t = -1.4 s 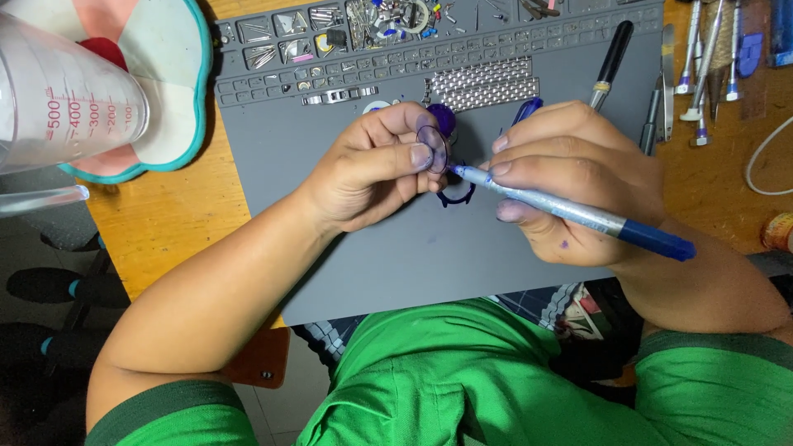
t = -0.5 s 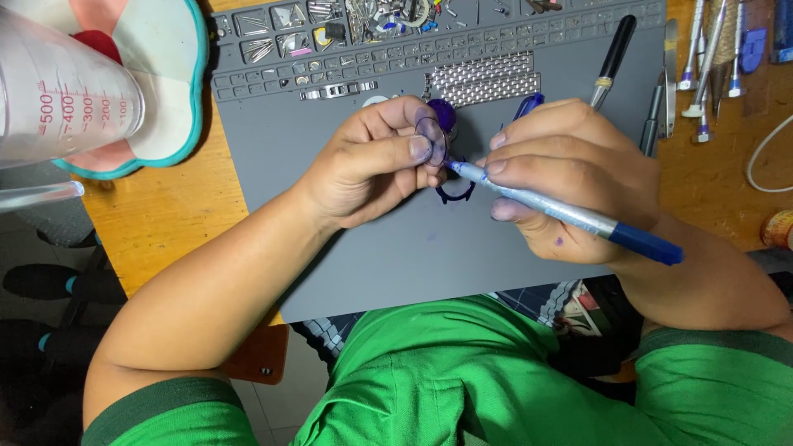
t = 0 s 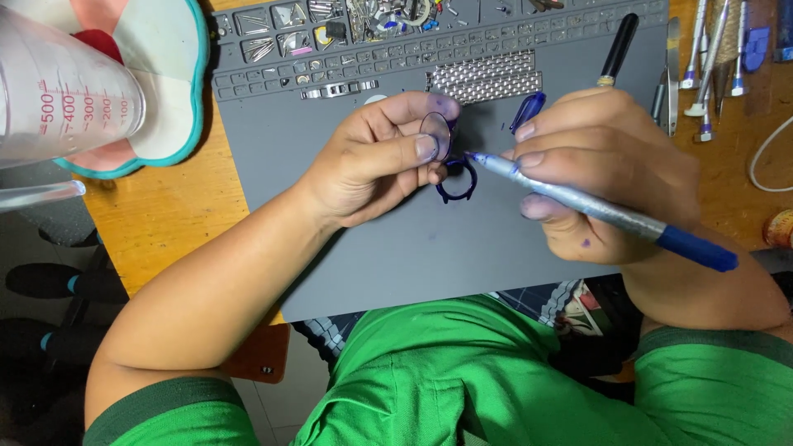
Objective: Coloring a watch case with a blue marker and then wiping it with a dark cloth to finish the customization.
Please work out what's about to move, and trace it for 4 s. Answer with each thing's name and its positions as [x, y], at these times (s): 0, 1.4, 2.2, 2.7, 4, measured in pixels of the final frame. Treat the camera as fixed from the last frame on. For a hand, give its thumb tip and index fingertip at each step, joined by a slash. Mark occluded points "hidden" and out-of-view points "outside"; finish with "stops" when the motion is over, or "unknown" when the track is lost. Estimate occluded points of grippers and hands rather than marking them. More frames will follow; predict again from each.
blue and silver marker: [600, 211] [563, 214] [596, 208] [575, 206] [545, 217]
left hand: [429, 149]/[455, 114] [424, 149]/[429, 135] stops
right hand: [529, 185]/[524, 172] [498, 207]/[495, 178] [529, 190]/[524, 167] [510, 194]/[506, 168] [481, 211]/[483, 180]

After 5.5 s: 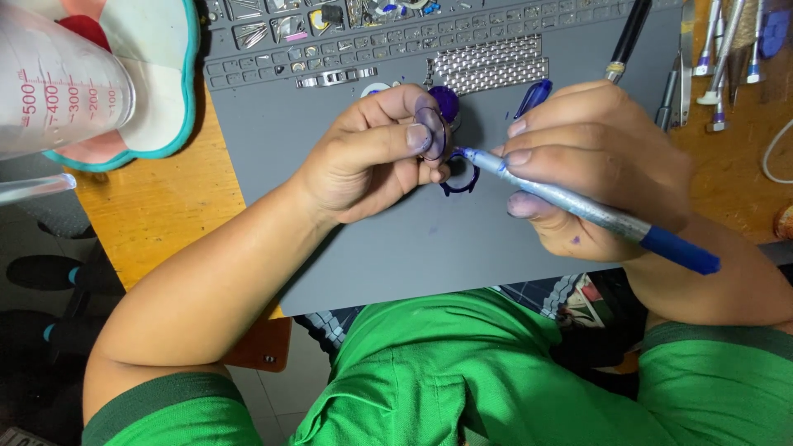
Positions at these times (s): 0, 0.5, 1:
blue and silver marker: [586, 208] [566, 212] [549, 215]
right hand: [518, 194]/[514, 166] [498, 200]/[497, 172] [483, 208]/[485, 175]

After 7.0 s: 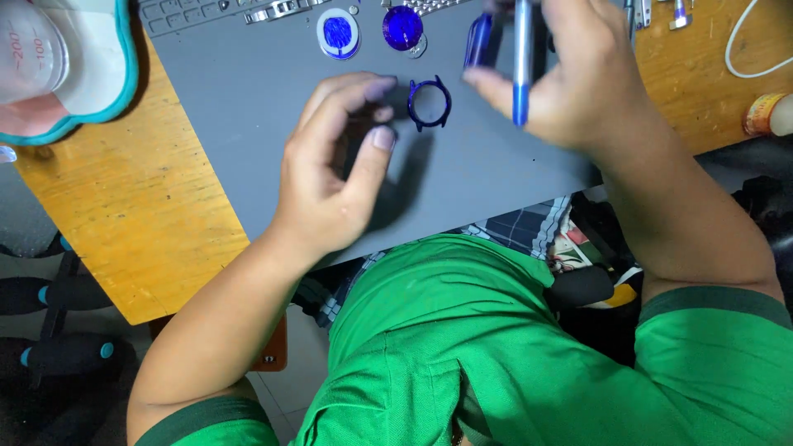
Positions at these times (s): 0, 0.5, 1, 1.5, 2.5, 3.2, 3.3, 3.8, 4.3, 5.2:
blue and silver marker: [523, 52] [501, 187] [474, 173] [480, 148] [281, 71] [262, 37] stops
blue marker cap: [478, 43] [373, 107] [397, 129] [395, 131] [221, 102] [200, 66] stops
blue watch case: [429, 103] [429, 103] [429, 103] [429, 103] [429, 103] [429, 111] [431, 117] [405, 86] [394, 51] [311, 30]
white plastic ring: [337, 32] [337, 32] [337, 32] [337, 32] [312, 29] [311, 38] stops
left hand: [389, 136]/[393, 89] [354, 113]/[373, 89] [380, 138]/[400, 119] [396, 148]/[403, 129] [218, 118]/[211, 97] [386, 138]/[383, 113] [419, 100]/[417, 71] [412, 88]/[417, 76] [404, 67]/[401, 29] [294, 53]/outside
right hand: [462, 96]/[486, 24] [485, 217]/[438, 164] [439, 179]/[423, 128] [460, 164]/[420, 96] [632, 440]/[565, 420] [443, 142]/[425, 70] [448, 151]/[425, 77] [415, 108]/[403, 47] outside [453, 6]/outside

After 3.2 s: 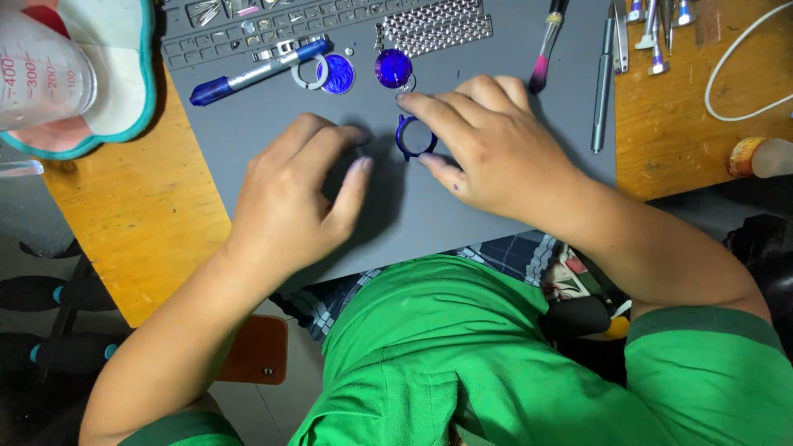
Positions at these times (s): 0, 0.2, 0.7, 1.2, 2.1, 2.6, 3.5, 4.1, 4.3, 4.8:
blue watch case: [416, 136] [418, 142] [389, 114] [379, 83] [297, 66] [347, 97] [405, 119] [393, 104] [404, 110] [425, 87]
dark navy cloth: hidden hidden hidden hidden [380, 52] [425, 69] [409, 64] [397, 64] [406, 81] [397, 86]
left hand: [363, 160]/[362, 138] [391, 128]/[391, 103] [391, 116]/[396, 106] [380, 99]/[379, 66] [271, 87]/[267, 43] [324, 111]/[322, 79] [391, 137]/[388, 106] [366, 119]/[362, 67] [383, 139]/[377, 69] [338, 125]/[356, 101]
right hand: [425, 165]/[407, 100] [431, 174]/[407, 107] [390, 134]/[374, 83] outside [413, 51]/[415, 13] [463, 4]/[418, 22] [449, 5]/[458, 136] [403, 117]/[411, 83] [410, 115]/[395, 68] [428, 96]/[422, 35]

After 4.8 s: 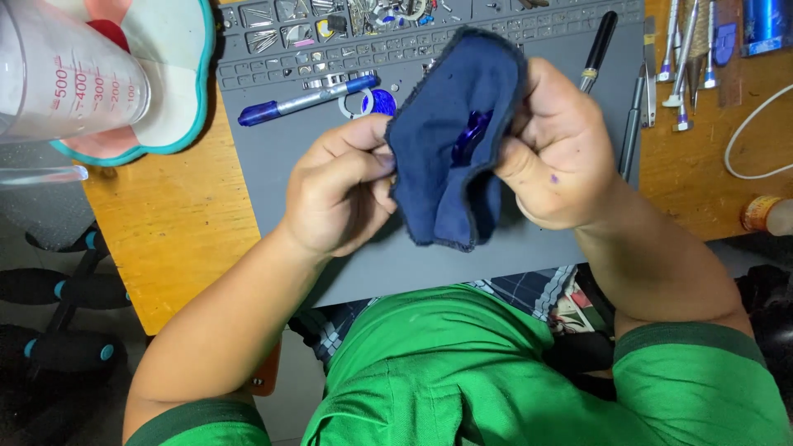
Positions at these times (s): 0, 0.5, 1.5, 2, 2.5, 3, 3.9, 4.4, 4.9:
blue watch case: [471, 136] [445, 142] [453, 173] [452, 180] [435, 157] [436, 134] [445, 161] [422, 142] [438, 154]
dark navy cloth: [452, 139] [437, 139] [451, 169] [447, 174] [427, 155] [424, 142] [440, 154] [420, 154] [442, 156]
left hand: [389, 167]/[410, 147] [426, 161]/[415, 156] [411, 190]/[418, 168] [409, 193]/[411, 187] [423, 181]/[410, 173] [420, 172]/[416, 138] [433, 183]/[434, 148] [411, 164]/[414, 156] [417, 178]/[423, 152]
right hand: [484, 153]/[481, 95] [463, 153]/[463, 132] [455, 172]/[470, 152] [453, 175]/[463, 156] [466, 173]/[469, 147] [466, 149]/[447, 120] [465, 165]/[476, 145] [456, 171]/[452, 155] [494, 133]/[452, 126]

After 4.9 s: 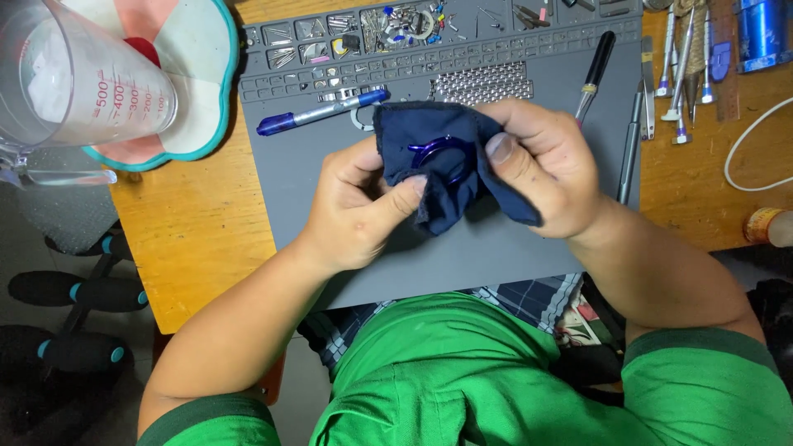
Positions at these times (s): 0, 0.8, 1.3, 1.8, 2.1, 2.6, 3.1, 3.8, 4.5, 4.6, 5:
blue watch case: [442, 161] [412, 153] [439, 161] [454, 155] [434, 152] [435, 135] [456, 160] [446, 136] [435, 144] [435, 147] [442, 153]
dark navy cloth: [446, 164] [411, 156] [446, 174] [441, 168] [429, 168] [435, 159] [453, 182] [437, 167] [437, 163] [432, 168] [432, 173]
left hand: [422, 183]/[429, 159] [414, 177]/[414, 135] [442, 186]/[426, 173] [438, 171]/[433, 161] [423, 163]/[411, 171] [412, 150]/[416, 135] [422, 170]/[401, 180] [410, 141]/[417, 151] [421, 152]/[433, 140] [413, 147]/[428, 136] [415, 144]/[422, 137]
right hand: [494, 142]/[456, 136] [514, 305]/[512, 293] [476, 166]/[472, 160] [470, 170]/[482, 151] [452, 182]/[460, 167] [450, 172]/[480, 169] [491, 154]/[471, 170] [460, 167]/[462, 161] [441, 172]/[467, 176] [440, 173]/[461, 182] [441, 180]/[474, 181]

